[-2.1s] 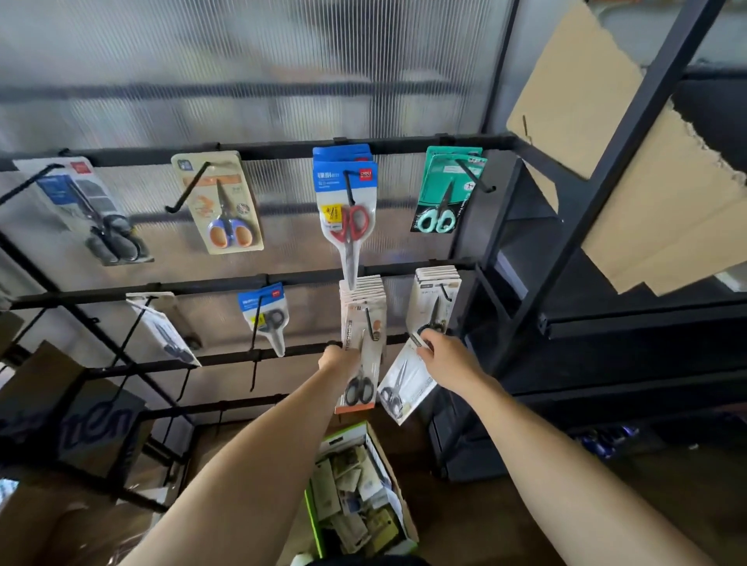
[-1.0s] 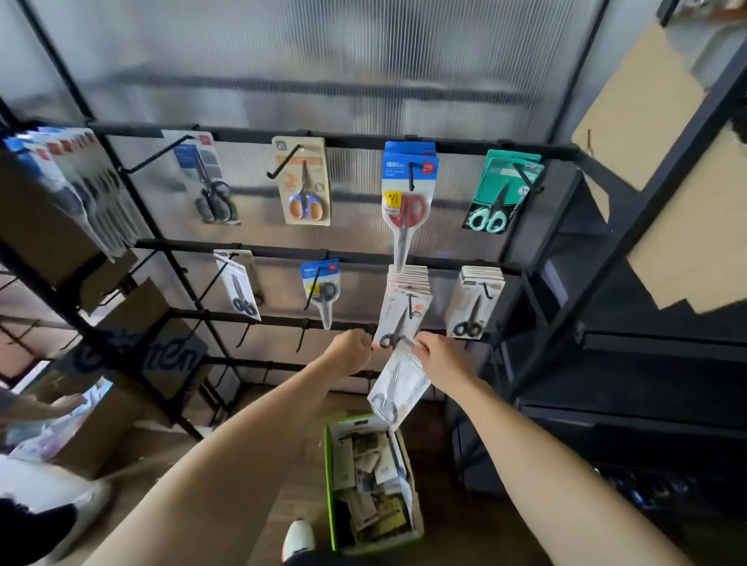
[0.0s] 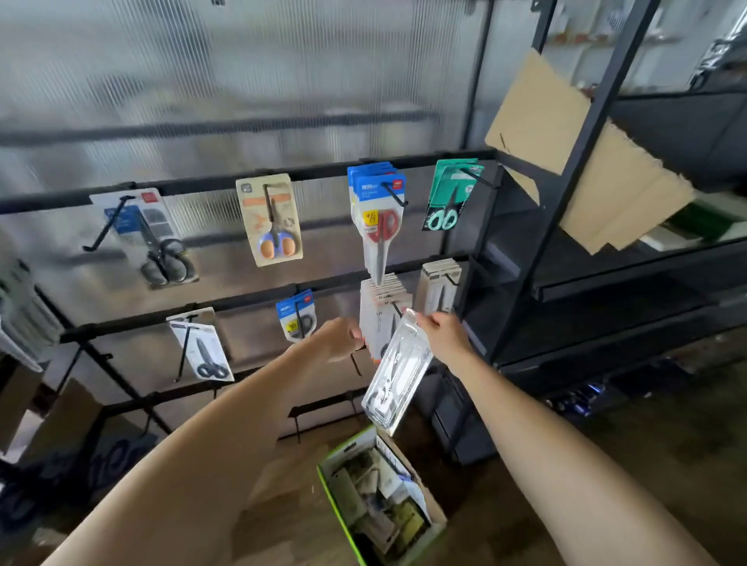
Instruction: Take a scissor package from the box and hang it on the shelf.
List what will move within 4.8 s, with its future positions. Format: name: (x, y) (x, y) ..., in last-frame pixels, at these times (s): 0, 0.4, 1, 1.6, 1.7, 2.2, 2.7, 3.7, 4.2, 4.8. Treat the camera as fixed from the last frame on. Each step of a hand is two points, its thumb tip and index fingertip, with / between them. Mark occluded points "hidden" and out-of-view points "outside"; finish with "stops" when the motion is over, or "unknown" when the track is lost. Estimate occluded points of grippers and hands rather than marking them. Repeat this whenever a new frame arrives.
white scissor package: (397, 373) (408, 366) (453, 342) (453, 321) (450, 320) (445, 314) (438, 303) stops
left hand: (358, 340)/(361, 340) (381, 328)/(382, 328) (441, 280)/(440, 290) (440, 277)/(440, 280) (440, 276)/(438, 280) (439, 279)/(438, 282) (434, 275)/(434, 278) (448, 359)/(445, 355) (418, 445)/(411, 439) (392, 480)/(388, 465)
right hand: (414, 312)/(431, 337) (429, 327)/(434, 339) (474, 293)/(484, 301) (466, 281)/(465, 283) (464, 280)/(460, 283) (460, 279)/(455, 282) (454, 268)/(450, 267) (477, 377)/(479, 365) (456, 470)/(462, 459) (426, 509)/(435, 501)

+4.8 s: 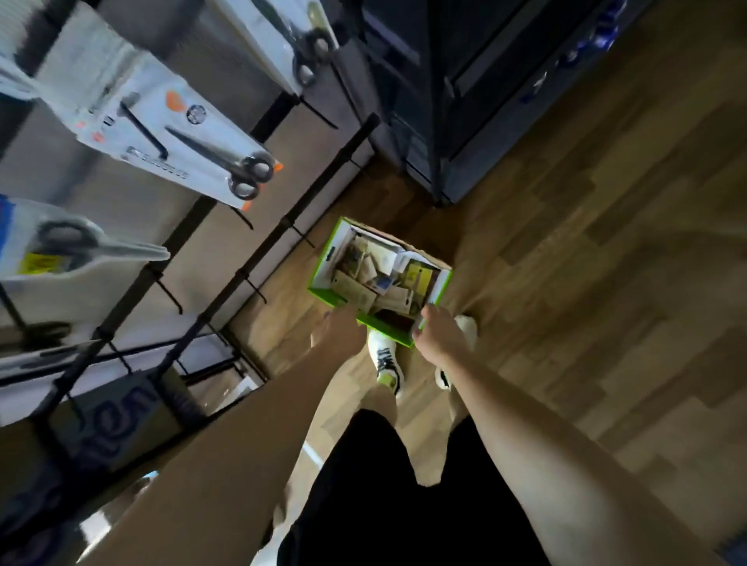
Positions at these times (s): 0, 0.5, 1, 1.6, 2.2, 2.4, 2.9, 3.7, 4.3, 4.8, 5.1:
yellow-green scissor package: (353, 291) (353, 291) (353, 291) (350, 286) (366, 295) (369, 292) (345, 250) (228, 244) (174, 268) (76, 115) (55, 22)
white scissor package: (394, 300) (394, 300) (394, 300) (387, 308) (393, 302) (398, 295) (410, 237) (316, 207) (307, 234) (277, 150) (272, 58)
left hand: (364, 324)/(354, 305) (365, 310)/(364, 302) (373, 304)/(372, 290) (370, 298)/(370, 284) (360, 303)/(364, 300) (355, 300)/(361, 294) (335, 268)/(332, 262) (208, 306)/(210, 281) (163, 330)/(156, 288) (61, 179)/(50, 134) (26, 46)/(28, 43)
right hand: (414, 328)/(424, 309) (409, 319)/(416, 307) (400, 315)/(407, 310) (397, 311)/(399, 312) (409, 301)/(409, 302) (413, 291)/(413, 291) (421, 219)/(427, 220) (310, 135)/(338, 139) (290, 122)/(312, 112) (237, 28)/(266, 47) outside

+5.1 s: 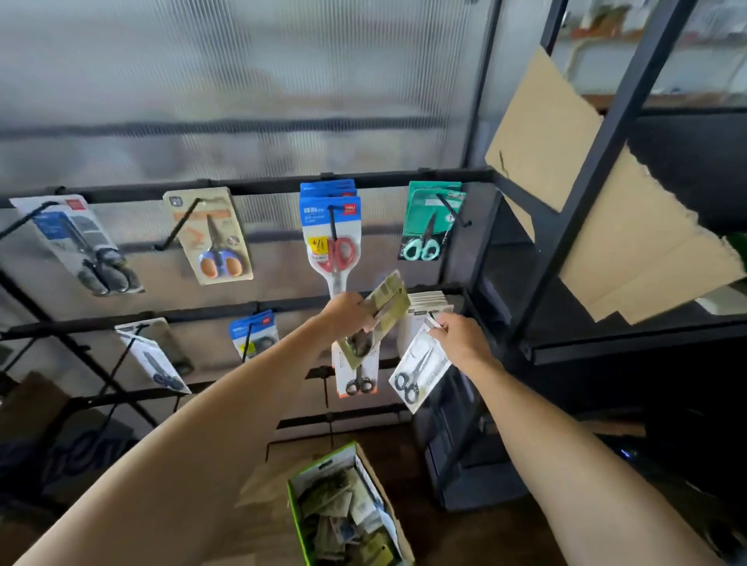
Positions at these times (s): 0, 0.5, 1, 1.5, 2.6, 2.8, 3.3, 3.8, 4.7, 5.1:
yellow-green scissor package: (373, 319) (391, 311) (397, 311) (388, 315) (290, 387) (268, 403) (216, 444) (183, 415) (99, 446) (71, 464)
white scissor package: (421, 365) (425, 360) (431, 353) (423, 339) (431, 341) stops
left hand: (368, 325)/(365, 321) (382, 313)/(377, 318) (385, 312)/(385, 316) (374, 328)/(374, 318) (287, 391)/(284, 391) (250, 401)/(249, 390) (173, 409)/(184, 402) (138, 389)/(141, 384) (38, 403)/(55, 402) (29, 405)/(39, 402)
right hand: (434, 332)/(449, 337) (432, 317)/(429, 312) (429, 317)/(428, 319) (428, 310)/(420, 304) (329, 347)/(335, 354) (293, 362)/(300, 370) (245, 390)/(250, 400) (198, 364)/(207, 369) (125, 388)/(134, 393) (120, 398)/(122, 408)

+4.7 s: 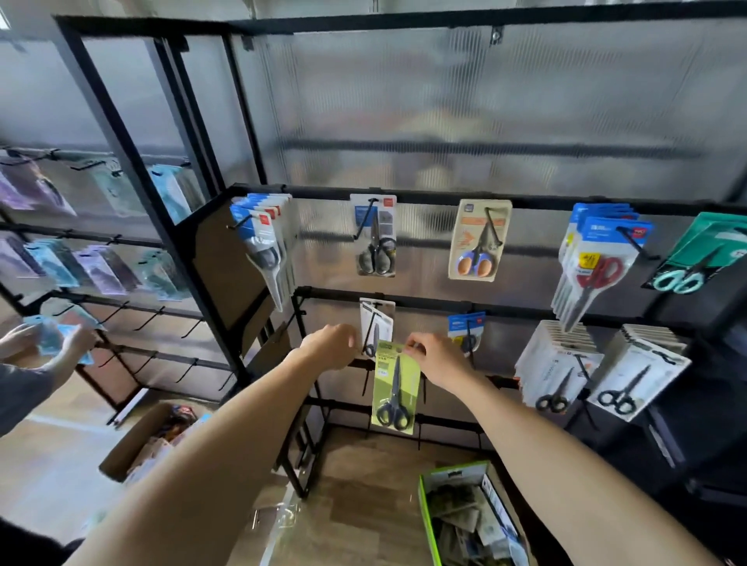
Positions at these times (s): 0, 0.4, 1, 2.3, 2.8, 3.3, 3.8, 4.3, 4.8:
yellow-green scissor package: (396, 387) (388, 395) (408, 451) (504, 453) (489, 440) (483, 418) (484, 410) stops
left hand: (349, 344)/(354, 346) (337, 344)/(338, 343) (359, 391)/(364, 389) (506, 419)/(499, 418) (491, 422)/(484, 421) (485, 419)/(479, 421) (490, 450)/(486, 454) (493, 524)/(483, 516) (461, 548)/(460, 541)
right hand: (404, 348)/(407, 354) (397, 355)/(398, 363) (415, 423)/(418, 430) (530, 426)/(529, 432) (513, 410)/(510, 418) (508, 398)/(507, 411) (512, 465)/(517, 469) (502, 561)/(510, 565) outside

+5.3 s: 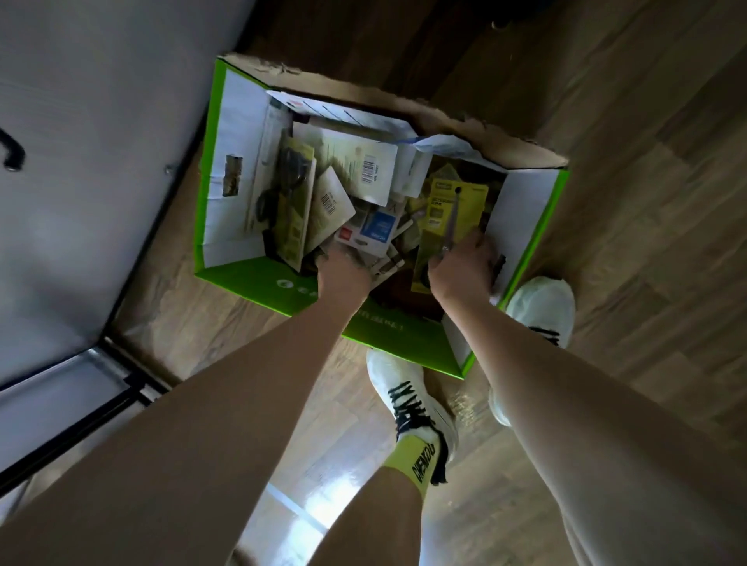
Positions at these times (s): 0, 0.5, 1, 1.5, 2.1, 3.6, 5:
yellow-green scissor package: (448, 231) (432, 233) (438, 343) hidden hidden hidden hidden
white scissor package: (368, 264) (354, 259) (351, 332) hidden hidden hidden hidden
left hand: (354, 263)/(342, 250) (354, 256)/(336, 255) (348, 356)/(336, 318) unknown
right hand: (443, 253)/(471, 243) (426, 253)/(443, 248) (439, 316)/(466, 329) unknown

